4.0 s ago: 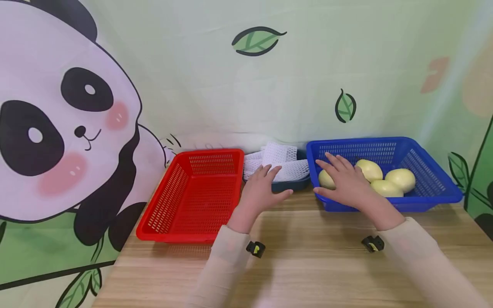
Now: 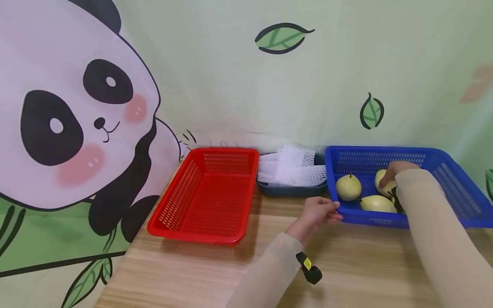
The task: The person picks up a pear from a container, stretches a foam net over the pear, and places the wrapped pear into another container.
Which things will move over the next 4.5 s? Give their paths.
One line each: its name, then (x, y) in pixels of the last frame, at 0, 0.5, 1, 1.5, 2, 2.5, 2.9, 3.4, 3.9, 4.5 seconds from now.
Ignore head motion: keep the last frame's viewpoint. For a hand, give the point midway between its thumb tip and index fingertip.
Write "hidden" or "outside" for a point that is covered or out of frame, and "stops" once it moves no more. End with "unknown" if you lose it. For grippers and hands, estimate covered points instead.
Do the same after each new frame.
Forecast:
yellow pear: (388, 175) (389, 172) (400, 151) (387, 157) (343, 178) (310, 199) (297, 206) (292, 212) stops
left hand: (330, 201) (334, 205) (334, 206) (333, 207) (295, 207) (274, 213) (263, 220) (252, 225) (248, 224) (246, 215)

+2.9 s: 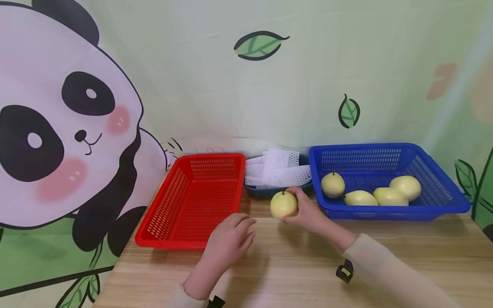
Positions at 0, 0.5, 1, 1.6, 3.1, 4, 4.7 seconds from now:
yellow pear: (283, 205) (280, 212) stops
white foam net sleeve: (275, 167) (275, 167) (275, 167) (275, 167) (275, 167) (272, 163) (263, 150)
left hand: (251, 221) (241, 228) (236, 227) (234, 218) (263, 162) (259, 165) (251, 147)
right hand: (279, 201) (275, 206) (274, 209) (276, 208) (286, 261) (288, 262) (290, 247)

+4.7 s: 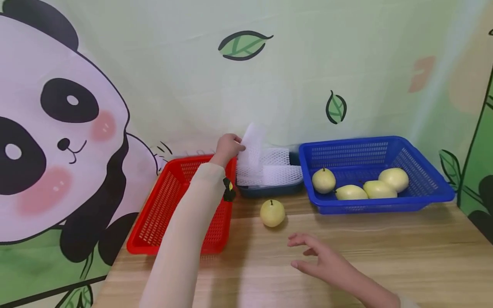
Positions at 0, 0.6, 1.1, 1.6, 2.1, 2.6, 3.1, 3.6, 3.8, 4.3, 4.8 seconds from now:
white foam net sleeve: (251, 150) (257, 159) (272, 176) (274, 173) (274, 178) (278, 178) (274, 177) (272, 180) (274, 183) (276, 184) (271, 196)
left hand: (241, 147) (244, 158) (260, 173) (268, 181) (269, 180) (272, 178) (250, 177) (250, 181) (254, 184) (260, 195) (253, 204)
right hand: (282, 245) (279, 191) (263, 191) (273, 183) (274, 185) (277, 181) (293, 177) (290, 182) (288, 184) (288, 183) (282, 201)

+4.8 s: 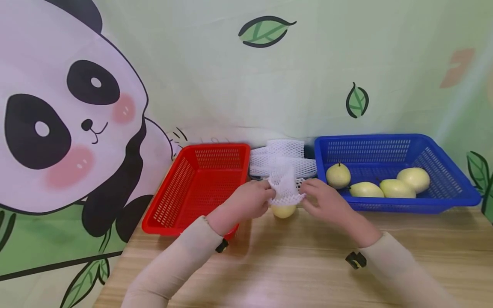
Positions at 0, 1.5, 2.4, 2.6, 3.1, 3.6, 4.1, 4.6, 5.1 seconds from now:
yellow pear: (283, 207) (284, 203) (283, 200) (284, 199) (285, 199) (290, 191) (282, 185) (223, 143) (207, 139)
white foam net sleeve: (287, 188) (283, 201) (284, 202) (284, 202) (286, 201) (290, 194) (282, 187) (224, 145) (208, 141)
left hand: (265, 196) (277, 206) (272, 199) (275, 196) (277, 197) (282, 190) (273, 183) (220, 145) (207, 138)
right hand: (295, 194) (293, 208) (292, 203) (290, 200) (289, 196) (296, 190) (296, 189) (272, 205) (236, 222)

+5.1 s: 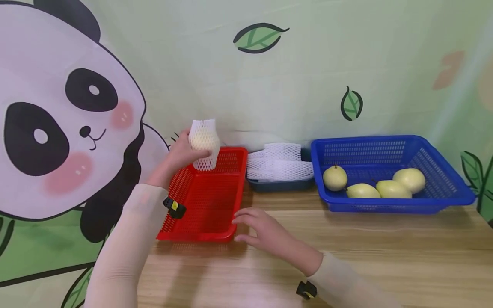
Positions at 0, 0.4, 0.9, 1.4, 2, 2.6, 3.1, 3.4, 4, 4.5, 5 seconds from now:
yellow pear: (204, 143) (210, 153) (212, 162) (226, 171) (229, 174) stops
white foam net sleeve: (205, 145) (210, 155) (212, 164) (226, 173) (229, 177) stops
left hand: (204, 142) (209, 152) (213, 164) (225, 170) (224, 173) (221, 162) (219, 153) (222, 167) (251, 190) (280, 203) (304, 203)
right hand: (233, 225) (224, 233) (222, 233) (223, 232) (223, 235) (224, 234) (229, 232) (236, 236) (268, 228) (304, 206) (340, 164)

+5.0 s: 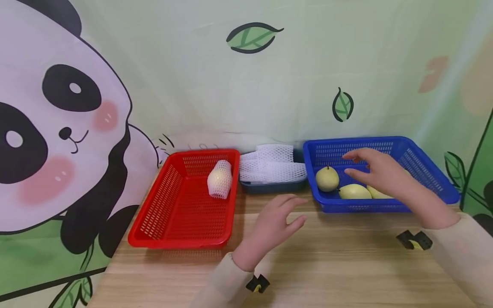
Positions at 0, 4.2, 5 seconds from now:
yellow pear: hidden (395, 145) (365, 152)
left hand: (299, 205) (317, 198) (315, 197)
right hand: (334, 165) (373, 142) (350, 149)

